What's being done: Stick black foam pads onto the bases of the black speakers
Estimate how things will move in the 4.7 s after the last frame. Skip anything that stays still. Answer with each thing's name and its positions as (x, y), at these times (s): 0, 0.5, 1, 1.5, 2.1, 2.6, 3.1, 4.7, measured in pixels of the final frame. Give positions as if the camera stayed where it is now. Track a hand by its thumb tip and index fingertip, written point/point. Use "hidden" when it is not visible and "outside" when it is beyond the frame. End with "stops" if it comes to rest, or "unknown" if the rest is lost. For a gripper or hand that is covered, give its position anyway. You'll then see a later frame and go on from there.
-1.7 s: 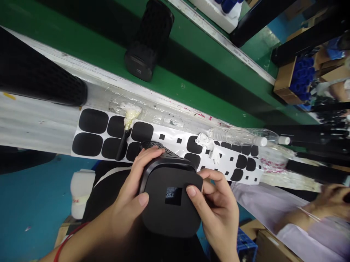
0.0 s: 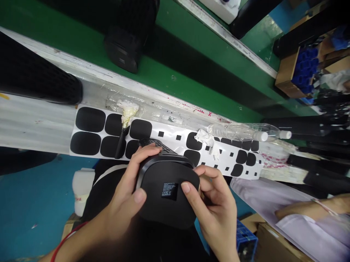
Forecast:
black speaker with handle: (166, 183) (165, 181) (168, 181) (167, 180) (157, 183) (165, 187) (164, 189) (194, 174)
black foam pad with square cutout: (168, 195) (168, 190) (169, 188) (169, 186) (157, 190) (166, 195) (165, 197) hidden
left hand: (145, 184)/(158, 152) (154, 161)/(166, 153) (152, 159)/(163, 150) (149, 155)/(157, 148) (155, 208)/(137, 148) (161, 192)/(154, 158) (166, 225)/(151, 157) (207, 196)/(166, 131)
right hand: (183, 182)/(189, 176) (181, 181)/(188, 173) (182, 181)/(186, 173) (179, 195)/(218, 164) (159, 219)/(183, 152) (182, 166)/(183, 166) (163, 231)/(192, 151) (216, 234)/(204, 146)

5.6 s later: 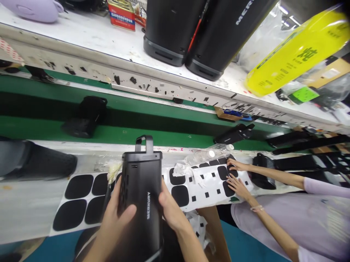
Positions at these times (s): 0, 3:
black speaker with handle: (141, 204) (139, 184)
left hand: (132, 197)/(126, 176) (145, 198)/(121, 177)
right hand: (156, 190)/(149, 169) (140, 206)/(155, 173)

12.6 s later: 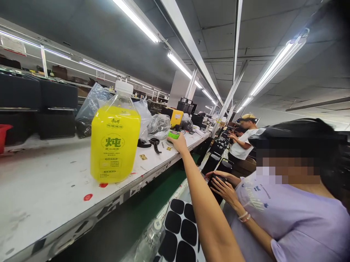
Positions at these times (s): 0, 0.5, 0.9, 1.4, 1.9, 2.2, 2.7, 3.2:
roll of green labels: (173, 135) outside outside (185, 251) (183, 258) stops
right hand: (171, 130)/(176, 128) outside unknown

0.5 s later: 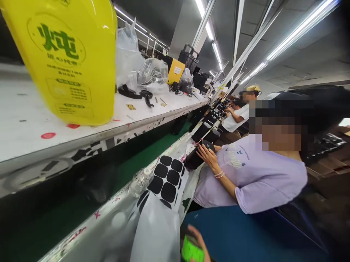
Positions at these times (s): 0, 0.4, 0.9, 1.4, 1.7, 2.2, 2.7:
roll of green labels: (192, 250) (178, 212) (169, 188) (166, 192) stops
mallet with cloth-wrapped head: hidden hidden (160, 241) (173, 240) outside outside outside

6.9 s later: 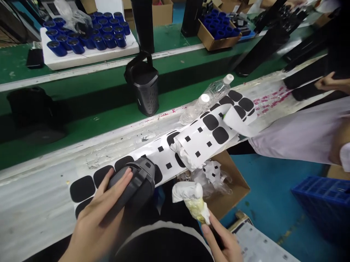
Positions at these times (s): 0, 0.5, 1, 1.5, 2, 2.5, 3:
black speaker with handle: (133, 189) (124, 194) (124, 201) (121, 202) (119, 202) (122, 199) (126, 206)
mallet with cloth-wrapped head: hidden (180, 225) (207, 226) (206, 213) (170, 206) (197, 208) (223, 204)
left hand: (122, 198)/(131, 175) (121, 208)/(135, 178) (120, 196)/(133, 178) (119, 196)/(123, 170) (118, 195)/(118, 168) (119, 199)/(114, 172) (143, 206)/(120, 207)

